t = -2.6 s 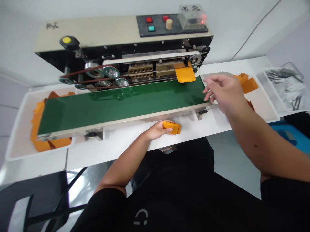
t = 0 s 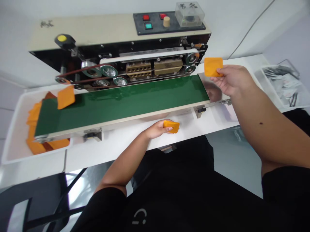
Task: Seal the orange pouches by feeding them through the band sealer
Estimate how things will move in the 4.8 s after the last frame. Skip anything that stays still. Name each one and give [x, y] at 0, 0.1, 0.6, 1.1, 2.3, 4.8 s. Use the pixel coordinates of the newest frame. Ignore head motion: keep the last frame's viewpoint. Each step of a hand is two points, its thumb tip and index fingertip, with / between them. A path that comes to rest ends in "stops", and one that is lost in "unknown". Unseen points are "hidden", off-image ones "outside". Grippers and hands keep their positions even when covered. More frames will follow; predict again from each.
orange pouch: [213, 67] [209, 67] [189, 71] [169, 75] [169, 75] hidden
orange pouch: [171, 126] [172, 126] [172, 127] [172, 124] [212, 94] [124, 80]
left hand: [173, 129]/[175, 125] [173, 129]/[175, 126] [172, 129]/[175, 125] [171, 125]/[173, 128] [172, 133]/[176, 132] [170, 131]/[173, 129]
right hand: [216, 72]/[218, 67] [212, 73]/[214, 68] [195, 68]/[201, 70] [176, 133]/[178, 132] [213, 92]/[221, 86] [268, 99]/[279, 91]

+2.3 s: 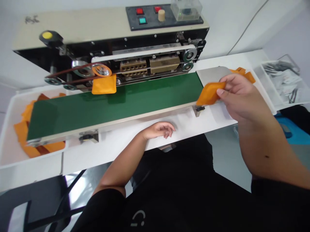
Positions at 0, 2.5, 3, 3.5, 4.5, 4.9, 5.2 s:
orange pouch: [210, 93] [118, 80] [118, 80] [118, 80] hidden hidden hidden
bunch of orange pouches: hidden [276, 94] [198, 121] [186, 126] [178, 134] [177, 134] [177, 129]
orange pouch: hidden hidden hidden [202, 121] [198, 67] [180, 72] [166, 75]
left hand: [170, 133]/[174, 132] [168, 131]/[171, 128] [197, 129]/[193, 117] [188, 125]/[185, 121] [179, 137]/[179, 134] [179, 136]/[179, 133] [179, 130]/[180, 127]
right hand: [212, 91]/[219, 85] [268, 96]/[279, 88] [199, 124]/[202, 116] [200, 122]/[202, 121] [197, 72]/[204, 69] [186, 74]/[191, 70] [199, 117]/[199, 117]

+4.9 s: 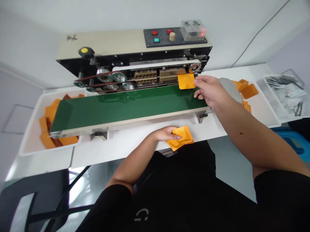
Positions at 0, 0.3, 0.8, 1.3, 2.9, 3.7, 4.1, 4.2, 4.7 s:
bunch of orange pouches: [180, 138] [180, 133] [179, 135] [178, 137] [177, 132] [180, 123] hidden hidden hidden
orange pouch: [186, 81] [173, 83] [173, 83] [173, 83] [173, 83] hidden hidden hidden hidden
orange pouch: hidden hidden hidden [207, 120] [124, 85] stops
orange pouch: hidden hidden hidden hidden hidden [187, 134] [199, 124] [201, 121] [216, 77]
left hand: [181, 140]/[182, 137] [182, 134]/[183, 131] [183, 137]/[181, 131] [180, 140]/[181, 132] [180, 133]/[178, 128] [179, 124]/[177, 127] [162, 129]/[160, 135] [161, 130]/[160, 136] [162, 132]/[160, 137]
right hand: [191, 83]/[196, 80] [202, 122]/[202, 122] [186, 134]/[188, 132] [209, 119]/[207, 120] [202, 118]/[206, 124] [188, 134]/[187, 134] [200, 125]/[198, 122] [202, 122]/[199, 120] [220, 79]/[220, 78]

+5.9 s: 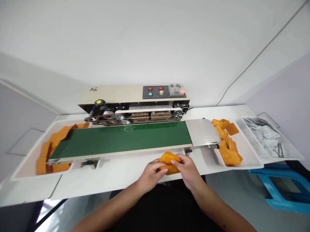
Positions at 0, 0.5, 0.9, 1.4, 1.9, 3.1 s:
orange pouch: [170, 159] [192, 121] [187, 118] [173, 120] stops
orange pouch: [169, 169] [158, 170] [156, 171] [156, 172] [168, 160] [185, 125]
left hand: [168, 170]/[169, 170] [155, 170]/[157, 171] [153, 172]/[155, 173] [153, 171]/[153, 176] [165, 164]/[166, 162] [152, 171]/[153, 170]
right hand: [171, 158]/[172, 158] [192, 123]/[194, 122] [188, 121]/[190, 116] [186, 132]/[189, 126] [167, 163]/[168, 164] [189, 121]/[193, 124]

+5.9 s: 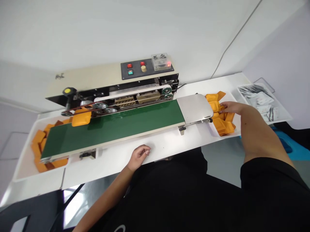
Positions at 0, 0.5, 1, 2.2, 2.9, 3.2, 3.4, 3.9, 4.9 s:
bunch of orange pouches: [217, 103] [227, 98] [243, 90] [166, 158] [155, 143] [152, 145] [151, 146] [151, 148] [149, 150]
orange pouch: hidden hidden hidden hidden [168, 145] [176, 141] [179, 136] [181, 113] [162, 102]
left hand: [148, 151]/[150, 150] [148, 151]/[150, 150] [156, 155]/[158, 153] [166, 164]/[165, 149] [159, 147]/[155, 137] [155, 148]/[151, 139] [154, 149]/[150, 140] [153, 151]/[150, 143] [151, 152]/[149, 144]

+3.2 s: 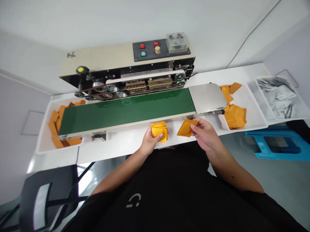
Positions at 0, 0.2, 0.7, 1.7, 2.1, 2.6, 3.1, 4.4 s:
bunch of orange pouches: [160, 131] [158, 133] [159, 134] [157, 136] [164, 130] [168, 129] [168, 132] [166, 132]
orange pouch: [187, 128] [190, 123] [195, 100] [174, 88] stops
orange pouch: hidden hidden hidden hidden hidden hidden [175, 131] [187, 120]
left hand: [163, 135]/[158, 126] [162, 135]/[157, 127] [161, 137]/[157, 130] [159, 138]/[156, 131] [168, 134]/[164, 126] [169, 131]/[167, 125] [173, 135]/[169, 126] [170, 133]/[168, 131]
right hand: [190, 125]/[192, 123] [193, 120]/[194, 120] [195, 103]/[200, 99] [191, 94]/[195, 92] [170, 137]/[172, 130] [174, 131]/[176, 127] [176, 129]/[177, 125] [184, 126]/[186, 118]

